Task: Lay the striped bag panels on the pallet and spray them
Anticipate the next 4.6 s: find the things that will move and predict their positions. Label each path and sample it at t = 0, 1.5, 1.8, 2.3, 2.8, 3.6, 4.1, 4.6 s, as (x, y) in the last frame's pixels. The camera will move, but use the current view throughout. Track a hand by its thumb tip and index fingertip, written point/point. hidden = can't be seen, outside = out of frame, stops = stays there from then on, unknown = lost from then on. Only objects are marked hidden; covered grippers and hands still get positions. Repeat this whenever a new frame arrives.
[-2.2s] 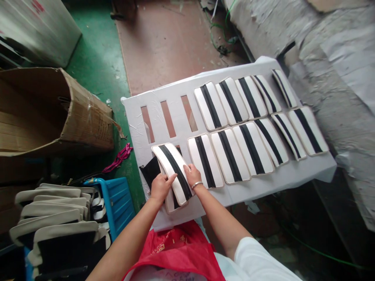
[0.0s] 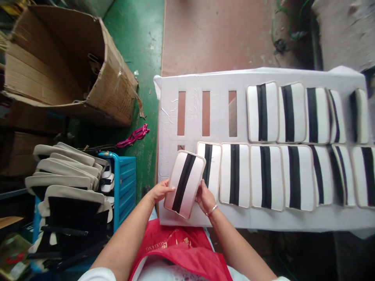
white bag panel with black stripe: (184, 184) (178, 166) (177, 158) stops
white bag panel with black stripe: hidden (74, 208) (74, 208) (73, 200) (52, 193) hidden hidden hidden
left hand: (176, 188)/(179, 183) (90, 203)/(87, 202) (53, 220)/(38, 227) (62, 193)/(60, 195) (49, 194)/(55, 194) unknown

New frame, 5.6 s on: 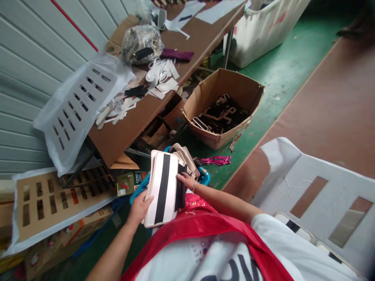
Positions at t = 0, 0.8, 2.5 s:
white bag panel with black stripe: (162, 188) (168, 184) (190, 182)
white bag panel with black stripe: (157, 191) (162, 185) hidden
left hand: (154, 195)/(156, 190) (161, 184)/(158, 178) unknown
right hand: (176, 175)/(178, 173) (166, 177)/(163, 181) (191, 176)/(191, 175)

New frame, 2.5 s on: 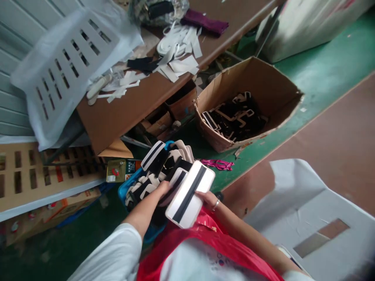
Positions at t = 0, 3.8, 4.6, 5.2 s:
white bag panel with black stripe: (190, 194) outside outside (320, 240)
right hand: (194, 192)/(193, 188) outside outside/(370, 278) (352, 257)/(346, 256)

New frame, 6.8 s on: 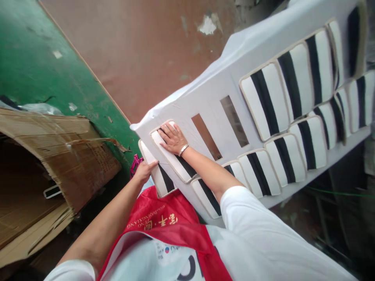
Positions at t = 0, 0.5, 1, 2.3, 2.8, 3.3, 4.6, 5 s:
white bag panel with black stripe: (158, 169) (155, 174) (108, 197) (196, 158) (210, 154) (230, 140) (228, 134) (228, 134)
white bag panel with black stripe: (156, 172) (151, 175) (105, 198) (175, 166) (183, 161) (173, 174) (152, 192) (209, 159)
left hand: (159, 162)/(159, 158) (153, 166)/(152, 163) (101, 197)/(98, 191) (178, 157)/(170, 147) (187, 150)/(188, 153) (162, 166)/(165, 174) (142, 187)/(141, 193) (196, 157)/(192, 154)
right hand: (161, 145)/(159, 132) (172, 155)/(171, 143) (172, 170)/(169, 159) (214, 146)/(212, 151) (200, 151)/(204, 147) (222, 144)/(219, 142) (197, 145)/(195, 135) (262, 145)/(232, 141)

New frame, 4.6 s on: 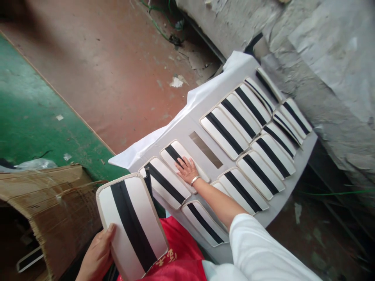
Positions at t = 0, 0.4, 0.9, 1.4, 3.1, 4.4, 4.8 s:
white bag panel with black stripe: (132, 226) (171, 187) (220, 174) (231, 162) (215, 153) (206, 150) (204, 151)
left hand: (122, 223)/(123, 230) (157, 189)/(160, 186) (212, 166)/(212, 167) (222, 155)/(221, 157) (161, 193)/(158, 192) (160, 199)/(160, 194) (160, 199)/(160, 195)
right hand: (177, 173)/(174, 164) (211, 169)/(195, 168) (241, 187)/(236, 183) (249, 167)/(246, 165) (230, 159)/(224, 155) (215, 151)/(218, 143) (213, 143)/(215, 144)

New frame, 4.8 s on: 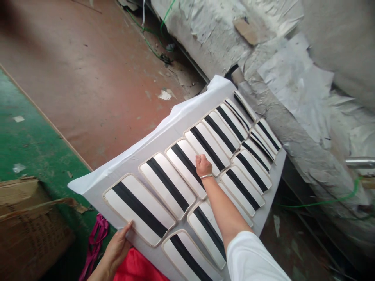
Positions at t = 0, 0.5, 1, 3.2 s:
left hand: (133, 222)/(134, 217) (133, 222)/(134, 218) (132, 222)/(134, 217) (140, 234)/(140, 234)
right hand: (196, 156)/(198, 157) (194, 152)/(195, 151) (170, 161)/(171, 151) (219, 211)/(228, 203)

